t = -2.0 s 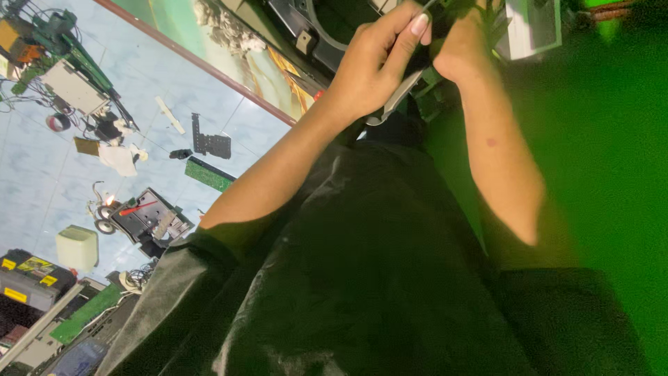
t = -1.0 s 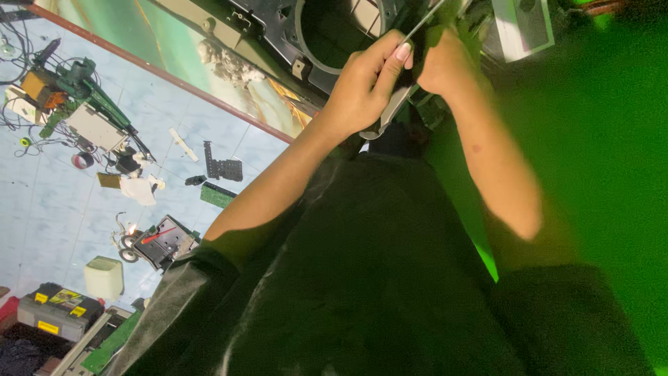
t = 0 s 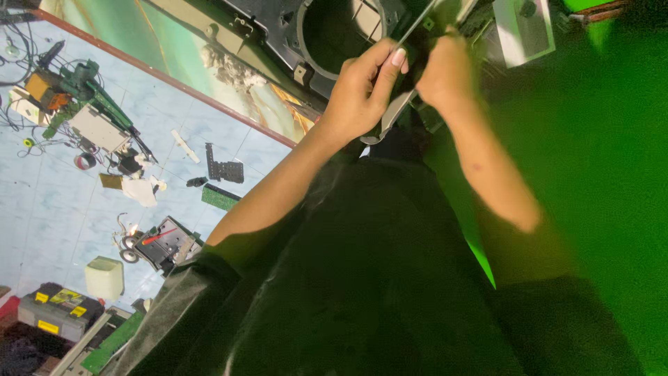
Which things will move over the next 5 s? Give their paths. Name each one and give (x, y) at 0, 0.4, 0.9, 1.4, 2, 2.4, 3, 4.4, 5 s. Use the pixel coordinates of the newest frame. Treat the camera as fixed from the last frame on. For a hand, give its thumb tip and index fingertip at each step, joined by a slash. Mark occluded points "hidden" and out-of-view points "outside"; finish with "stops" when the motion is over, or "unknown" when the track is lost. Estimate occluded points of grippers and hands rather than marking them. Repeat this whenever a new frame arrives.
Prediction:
orange-handled screwdriver: (405, 39) (404, 40) (408, 42) (414, 43) (412, 51) (411, 48) (417, 51) (474, 122) (456, 135)
left hand: (400, 53)/(401, 66) (400, 56)/(400, 69) (404, 58)/(405, 70) (404, 58)/(418, 59) (403, 61)/(406, 78) (406, 62)/(408, 76) (408, 65)/(418, 69) (426, 106)/(446, 78) (418, 98)/(427, 42)
right hand: (423, 67)/(429, 54) (424, 56)/(438, 39) (422, 56)/(439, 34) (427, 64)/(434, 22) (422, 58)/(429, 23) (416, 53)/(431, 21) (424, 66)/(441, 18) (477, 127)/(486, 120) (452, 150)/(467, 138)

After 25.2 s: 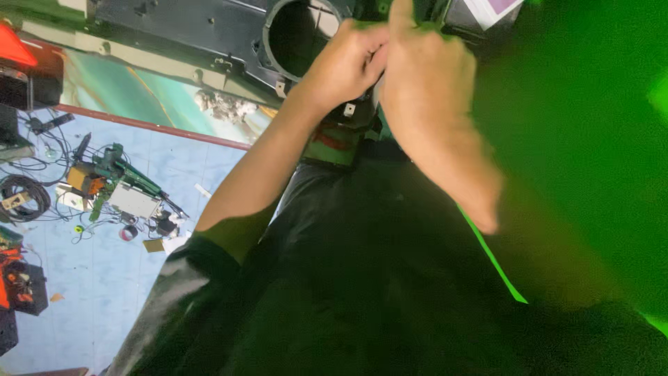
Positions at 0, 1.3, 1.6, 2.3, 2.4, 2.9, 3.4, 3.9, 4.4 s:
orange-handled screwdriver: hidden hidden hidden hidden hidden (421, 25) (349, 31) (357, 92) (401, 128)
left hand: (394, 50)/(399, 45) (414, 52)/(419, 52) (411, 49)/(418, 48) (404, 44)/(411, 46) (410, 37)/(419, 39) (411, 31)/(418, 28) (343, 20)/(363, 14) (346, 85)/(360, 84) (393, 125)/(408, 122)
right hand: (402, 54)/(406, 21) (429, 55)/(423, 30) (415, 47)/(427, 17) (435, 43)/(428, 14) (446, 42)/(440, 27) (412, 32)/(437, 21) (403, 89)/(406, 70) (443, 120)/(429, 119) (485, 111)/(471, 114)

